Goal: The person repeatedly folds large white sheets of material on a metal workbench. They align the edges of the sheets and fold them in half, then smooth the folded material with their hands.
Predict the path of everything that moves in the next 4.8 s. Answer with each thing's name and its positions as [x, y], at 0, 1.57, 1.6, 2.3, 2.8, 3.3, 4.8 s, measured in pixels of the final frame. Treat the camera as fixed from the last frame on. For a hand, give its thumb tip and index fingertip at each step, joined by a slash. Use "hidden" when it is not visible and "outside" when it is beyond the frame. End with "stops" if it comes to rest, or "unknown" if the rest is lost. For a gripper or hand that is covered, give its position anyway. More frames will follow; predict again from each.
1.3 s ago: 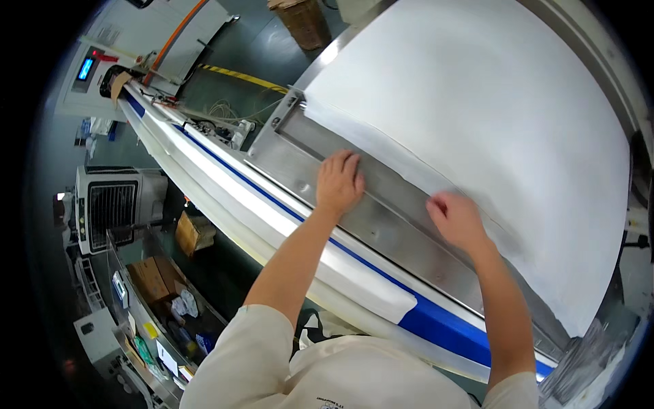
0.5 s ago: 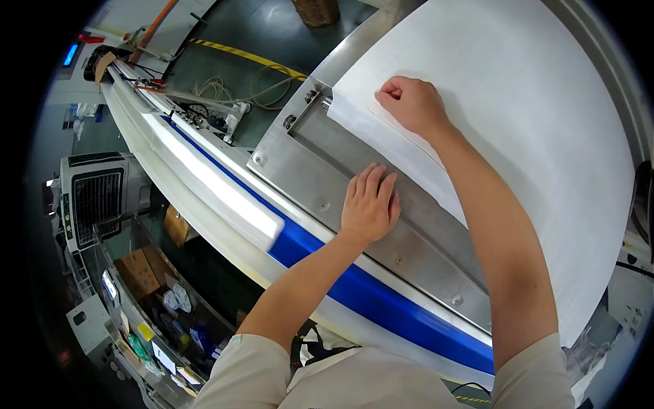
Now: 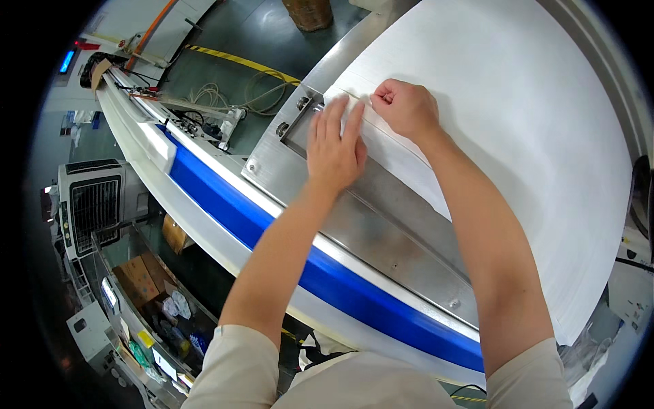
folded bundle of white sheets: [434, 189] [452, 273] [451, 272] [442, 296] [405, 338] [402, 335] [368, 312]
left hand: [357, 136]/[361, 104] [255, 89]/[254, 86] [255, 85]/[253, 82] [212, 154]/[227, 150] [217, 223]/[216, 219] [227, 185]/[223, 169] [406, 229]/[408, 215]
right hand: [375, 99]/[381, 99] [553, 344]/[555, 340] [552, 345]/[554, 340] [553, 380]/[553, 374] [521, 391]/[521, 390] [518, 391]/[518, 391] [487, 355]/[489, 361]

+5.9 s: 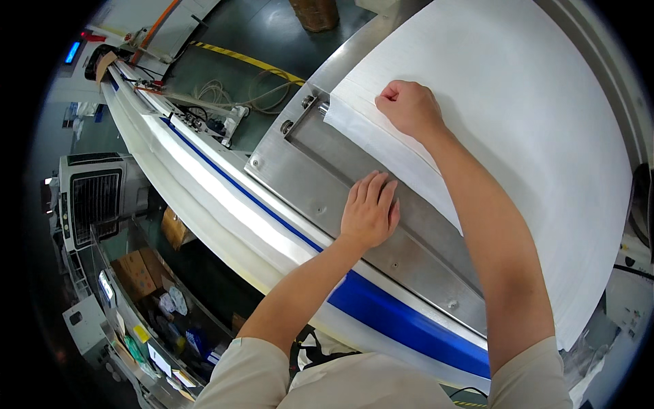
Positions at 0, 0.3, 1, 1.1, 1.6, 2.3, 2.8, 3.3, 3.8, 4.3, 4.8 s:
folded bundle of white sheets: hidden [433, 187] [428, 221] [427, 224] [432, 253] [430, 254] [375, 319] [354, 321] [397, 330] [409, 333] [368, 312]
left hand: [394, 203]/[395, 182] [360, 136]/[366, 107] [314, 135]/[336, 112] [315, 126]/[332, 109] [266, 86]/[264, 87] [268, 88]/[282, 83] [210, 209]/[215, 203] [222, 190]/[216, 186] [399, 254]/[404, 246] [482, 360]/[485, 359] [495, 369]/[492, 361]
right hand: [381, 99]/[387, 101] [382, 98]/[388, 100] [499, 254]/[499, 255] [532, 286]/[525, 293] [556, 330]/[552, 335] [567, 365]/[569, 358] [529, 392]/[529, 387] [516, 390]/[515, 391] [513, 393]/[514, 392] [514, 390]/[513, 388] [502, 392]/[502, 388]

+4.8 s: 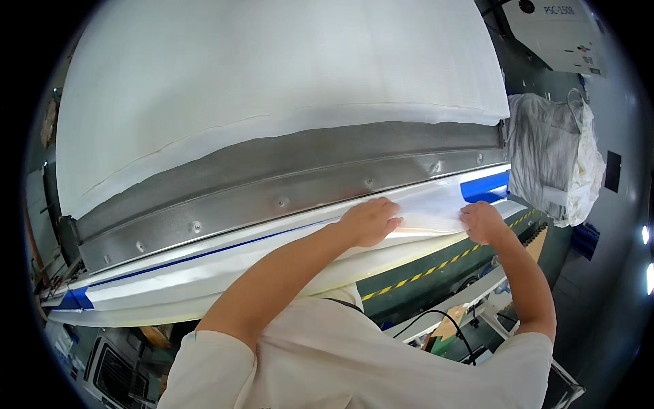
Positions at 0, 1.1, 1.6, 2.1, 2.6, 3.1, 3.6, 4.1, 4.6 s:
folded bundle of white sheets: [276, 261] [158, 278] [158, 278] [158, 278] [158, 278] hidden hidden hidden hidden
folded bundle of white sheets: hidden hidden hidden [132, 168] [131, 167] [134, 169] [193, 158] [287, 144] [261, 159]
left hand: [397, 221]/[393, 213] [114, 215]/[105, 208] [121, 210]/[109, 202] [101, 212]/[88, 205] [79, 208]/[69, 199] [83, 215]/[75, 209] [84, 223]/[85, 203] [77, 223]/[78, 217] [71, 236]/[73, 228]
right hand: [469, 227]/[465, 222] [256, 194]/[267, 187] [76, 185]/[80, 180] [77, 177]/[81, 171] [77, 176]/[80, 170] [75, 179]/[78, 174] [241, 117]/[267, 128] [468, 101]/[475, 119] [506, 133]/[499, 125]

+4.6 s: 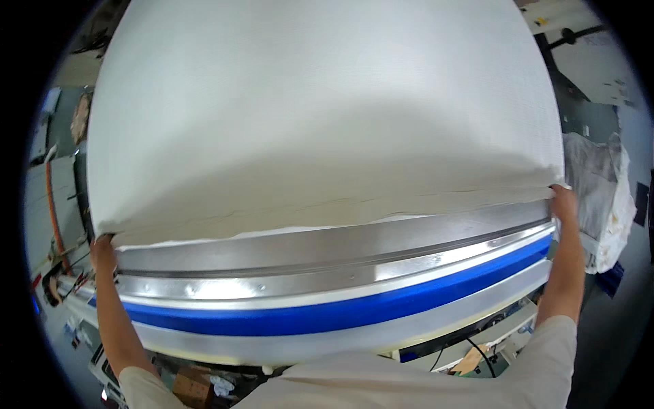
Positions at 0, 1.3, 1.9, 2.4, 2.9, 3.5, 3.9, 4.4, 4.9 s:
folded bundle of white sheets: [332, 213] [297, 321] [346, 296] [296, 314] [236, 322] stops
folded bundle of white sheets: hidden hidden hidden hidden hidden hidden hidden [162, 213] [177, 213]
left hand: [106, 243]/[108, 235] [133, 301]/[132, 301] [344, 283]/[352, 276] [424, 288]/[416, 285] [204, 248]/[199, 238] [174, 237]/[159, 227] [177, 240]/[162, 227] [125, 221]/[107, 211] [129, 227]/[122, 218]
right hand: [557, 198]/[551, 188] [543, 261]/[543, 263] [521, 281]/[520, 273] [481, 295]/[479, 278] [446, 281]/[457, 279] [152, 213]/[160, 206] [117, 195]/[122, 189] [116, 191]/[121, 186] [120, 216]/[124, 209]

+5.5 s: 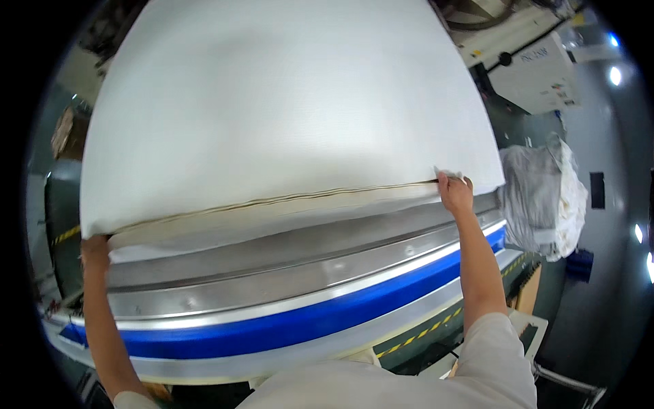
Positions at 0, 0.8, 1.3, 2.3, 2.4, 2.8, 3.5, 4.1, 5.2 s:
folded bundle of white sheets: [296, 213] [319, 216] [320, 304] [303, 321] [325, 317] [353, 298] [312, 311] [257, 341] [110, 352]
left hand: [102, 252]/[103, 244] [89, 256]/[93, 250] [107, 338]/[110, 332] [112, 307]/[107, 299] [133, 301]/[127, 291] [268, 291]/[268, 284] [299, 299]/[303, 291] [360, 296]/[348, 300] [160, 258]/[148, 248]
right hand: [442, 174]/[444, 185] [502, 192]/[496, 185] [516, 232]/[512, 229] [511, 258]/[512, 257] [501, 261]/[503, 261] [498, 261]/[496, 258] [461, 274]/[456, 265] [416, 305]/[412, 290] [143, 229]/[148, 223]

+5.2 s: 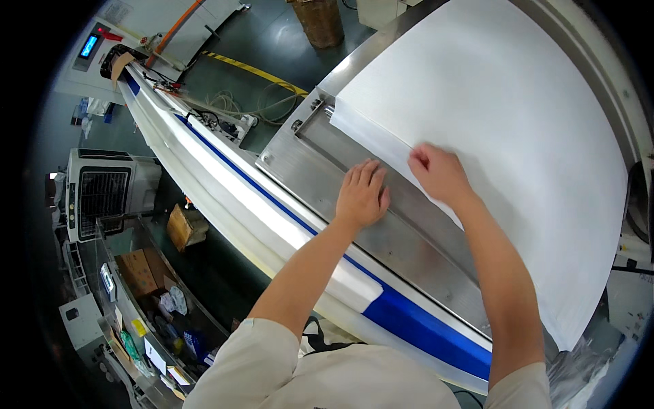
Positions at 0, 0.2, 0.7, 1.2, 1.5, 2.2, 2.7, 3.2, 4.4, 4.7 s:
folded bundle of white sheets: hidden hidden [425, 180] [426, 181] [439, 193] [505, 272] [500, 283] [513, 292] [363, 313] [404, 328]
left hand: [385, 188]/[386, 170] [386, 191]/[385, 171] [383, 188]/[384, 166] [348, 128]/[354, 110] [334, 137]/[342, 122] [293, 98]/[296, 97] [274, 98]/[276, 98] [265, 100]/[278, 96] [266, 177]/[263, 167] [404, 268]/[407, 261]
right hand: [417, 162]/[420, 162] [382, 111]/[386, 112] [381, 102]/[385, 106] [381, 102]/[385, 104] [403, 150]/[408, 155] [561, 320]/[552, 329] [555, 349]/[557, 346] [568, 370]/[569, 364] [512, 399]/[512, 399] [506, 395]/[507, 388]

